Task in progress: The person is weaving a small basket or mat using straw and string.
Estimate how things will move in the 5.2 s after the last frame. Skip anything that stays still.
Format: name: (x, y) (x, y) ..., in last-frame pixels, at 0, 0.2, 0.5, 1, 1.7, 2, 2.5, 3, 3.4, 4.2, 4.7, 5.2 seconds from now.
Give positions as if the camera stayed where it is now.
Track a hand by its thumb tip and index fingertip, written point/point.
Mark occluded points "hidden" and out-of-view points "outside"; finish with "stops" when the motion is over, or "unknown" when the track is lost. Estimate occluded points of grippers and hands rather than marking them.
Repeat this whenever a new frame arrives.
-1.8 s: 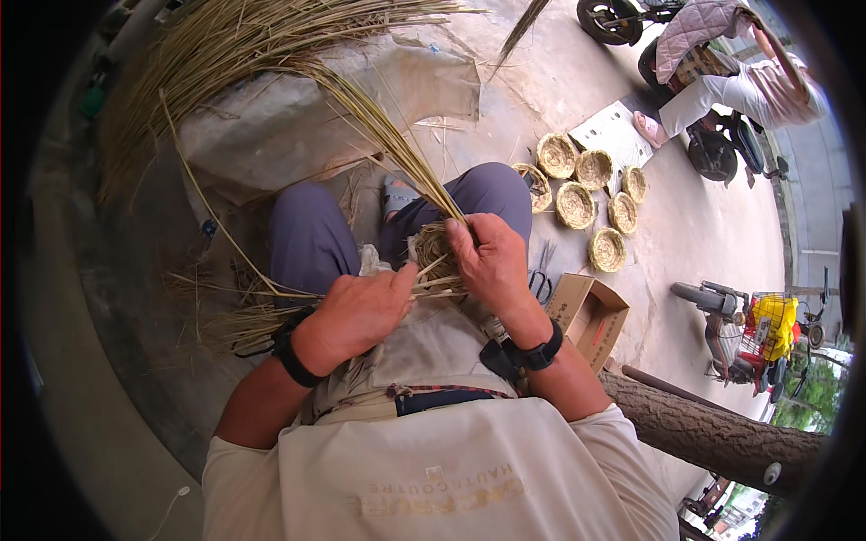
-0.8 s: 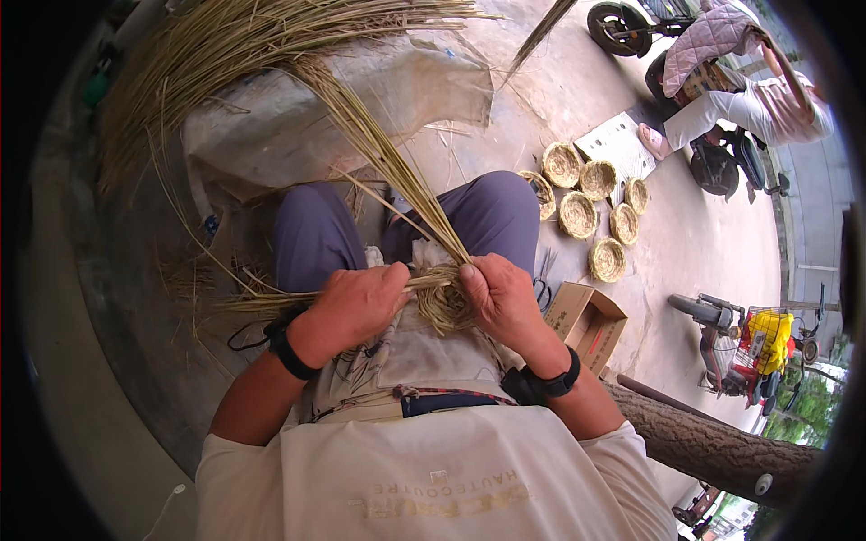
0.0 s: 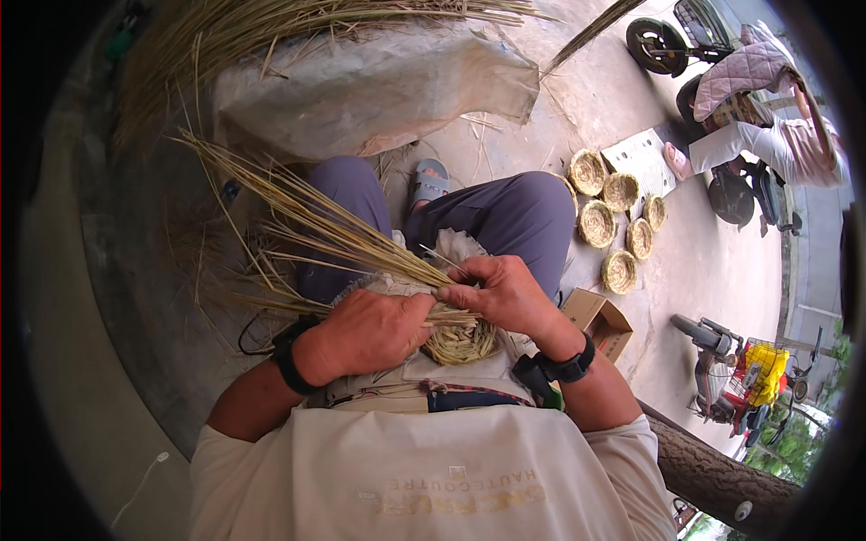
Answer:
unfinished coiled straw basket: (459, 335) (458, 337) (456, 336) (447, 334) (447, 336) (450, 336) (453, 334) (456, 333) (456, 339) (471, 340) (473, 319) (451, 302)
bunch of long straw stalks: (332, 223) (335, 232) (328, 236) (330, 206) (318, 231) (321, 230) (328, 214) (330, 235) (298, 245) hidden hidden hidden
long metal needle: hidden hidden hidden hidden hidden hidden (442, 266) (450, 281) (456, 292) (452, 358) (448, 413) (490, 368)
left hand: (430, 333)/(418, 311) (425, 337)/(423, 309) (423, 339)/(420, 306) (401, 310)/(387, 293) (404, 307)/(401, 290) (417, 307)/(413, 289) (411, 300)/(398, 263) (374, 303)/(383, 278) (403, 296)/(430, 273) (457, 322)/(440, 315) (451, 321)/(453, 310) (438, 286)/(429, 284)
right hand: (445, 292)/(453, 286) (446, 290)/(456, 286) (439, 289)/(455, 290) (440, 278)/(456, 286) (443, 285)/(445, 299) (443, 292)/(440, 297) (449, 287)/(444, 278) (449, 288)/(452, 286) (446, 302)/(451, 297) (478, 318)/(479, 301) (462, 391)/(443, 388) (507, 350)/(494, 336)

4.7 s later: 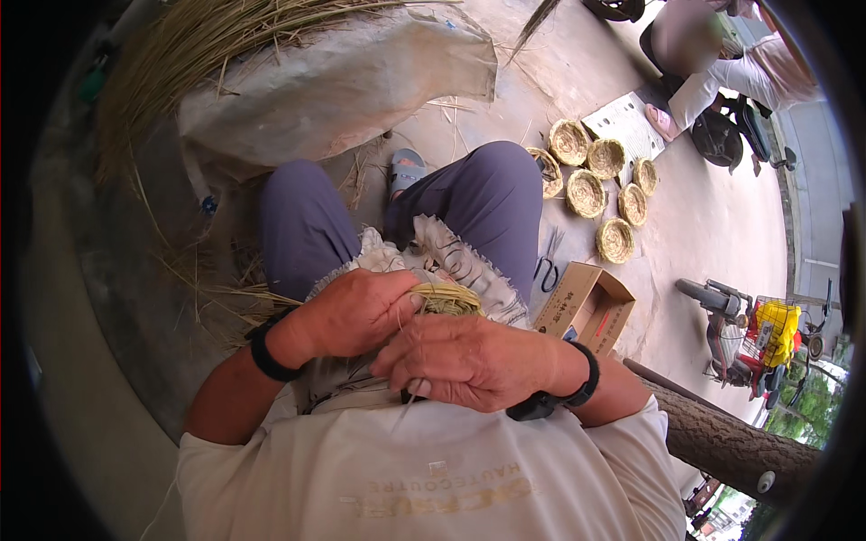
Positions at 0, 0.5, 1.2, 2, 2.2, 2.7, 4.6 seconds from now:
unfinished coiled straw basket: (441, 303) (416, 289) (337, 228) (373, 231) (378, 235) (381, 244) (386, 262)
long metal needle: (410, 402) (453, 352) (406, 239) (373, 250) (359, 235) (373, 259) (440, 184)
left hand: (417, 308)/(420, 296) (399, 274)/(394, 273) (315, 230)/(312, 227) (348, 240)/(343, 231) (353, 247)/(346, 239) (359, 262)/(348, 248) (367, 253)/(385, 220)
right hand: (421, 378)/(404, 376) (469, 331)/(455, 317) (433, 267)/(413, 251) (387, 273)/(382, 266) (374, 261)/(381, 266) (393, 259)/(398, 258) (433, 215)/(425, 229)

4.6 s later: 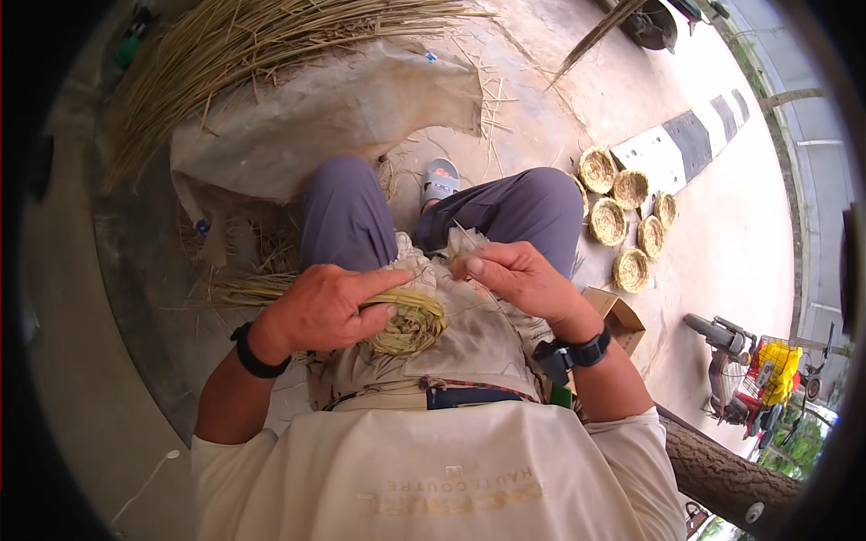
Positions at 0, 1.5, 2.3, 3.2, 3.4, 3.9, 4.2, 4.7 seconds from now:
unfinished coiled straw basket: (406, 321) (419, 327) (415, 303) (397, 261) (400, 256) (401, 244) (421, 266) (430, 283)
long metal needle: (467, 237) hidden (392, 389) (404, 275) (402, 269) (379, 239) (390, 220) (408, 220)
left hand: (386, 311)/(407, 275) (392, 315)/(392, 307) (394, 300)/(395, 297) (370, 256)/(364, 255) (374, 254)/(368, 249) (375, 253)/(362, 248) (402, 275)/(386, 269) (401, 290)/(397, 275)
right hand: (458, 274)/(447, 281) (433, 318)/(437, 317) (409, 382)/(391, 383) (421, 294)/(421, 293) (418, 291)/(415, 288) (416, 292)/(414, 296) (429, 230)/(436, 224) (404, 228)/(397, 230)

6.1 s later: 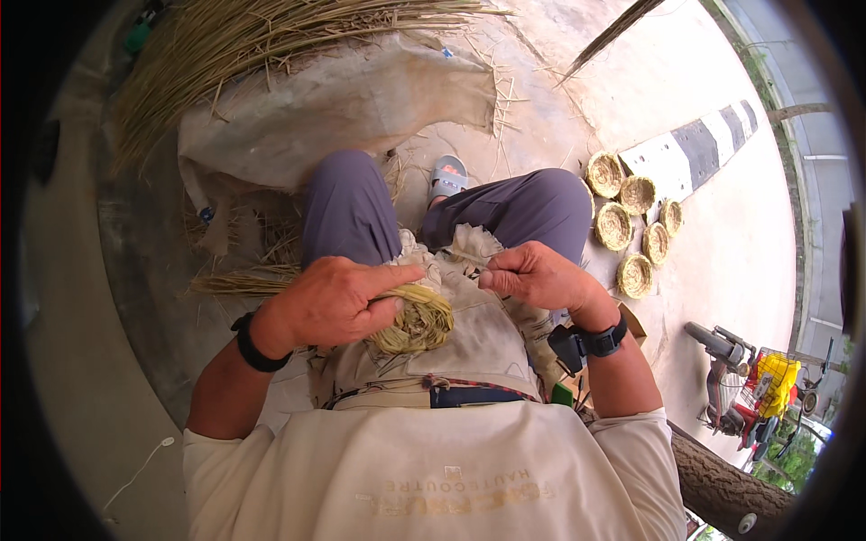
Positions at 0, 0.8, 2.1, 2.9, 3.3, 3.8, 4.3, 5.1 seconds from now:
unfinished coiled straw basket: (411, 319) (423, 325) (388, 245) (419, 246) (406, 229) (438, 265) (448, 278) (408, 312)
long metal needle: (467, 264) hidden (553, 199) (419, 263) (408, 251) (423, 237) (424, 172) (505, 226)
left hand: (387, 302)/(414, 271) (388, 312)/(381, 303) (367, 233)/(361, 234) (394, 247)/(385, 240) (377, 235)/(373, 223) (424, 273)/(410, 262) (427, 285)/(414, 274) (388, 297)/(417, 269)
right hand: (483, 291)/(480, 286) (431, 316)/(437, 305) (555, 226)/(535, 210) (432, 285)/(425, 278) (432, 282)/(437, 284) (436, 220)/(443, 218) (415, 203)/(412, 211) (516, 251)/(518, 235)

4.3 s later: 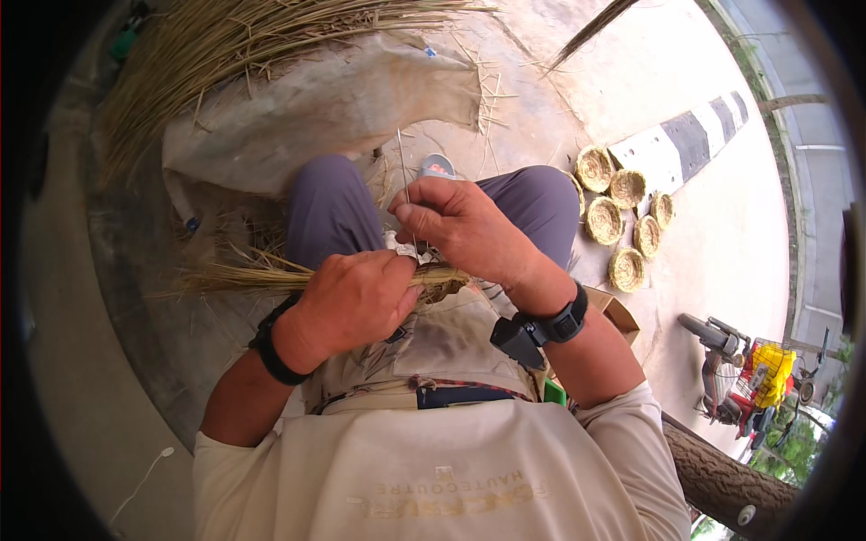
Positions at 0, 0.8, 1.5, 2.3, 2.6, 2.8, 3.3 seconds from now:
unfinished coiled straw basket: (433, 283) (393, 318) (420, 323) (427, 314) (423, 303) (414, 291) (408, 266)
long metal needle: (405, 176) (489, 227) (519, 323) (388, 408) (402, 371) (408, 349) (425, 288)
left hand: (413, 289)/(398, 280) (372, 304)/(401, 275) (383, 308)/(385, 297) (406, 301)/(403, 292) (405, 297)/(391, 292) (394, 273)/(375, 277) (385, 260)/(374, 258)
right hand: (396, 209)/(394, 216) (501, 252)/(504, 236) (530, 333)/(524, 322) (428, 376)/(410, 368) (434, 364)/(415, 351) (476, 314)/(458, 291) (442, 315)/(436, 312)

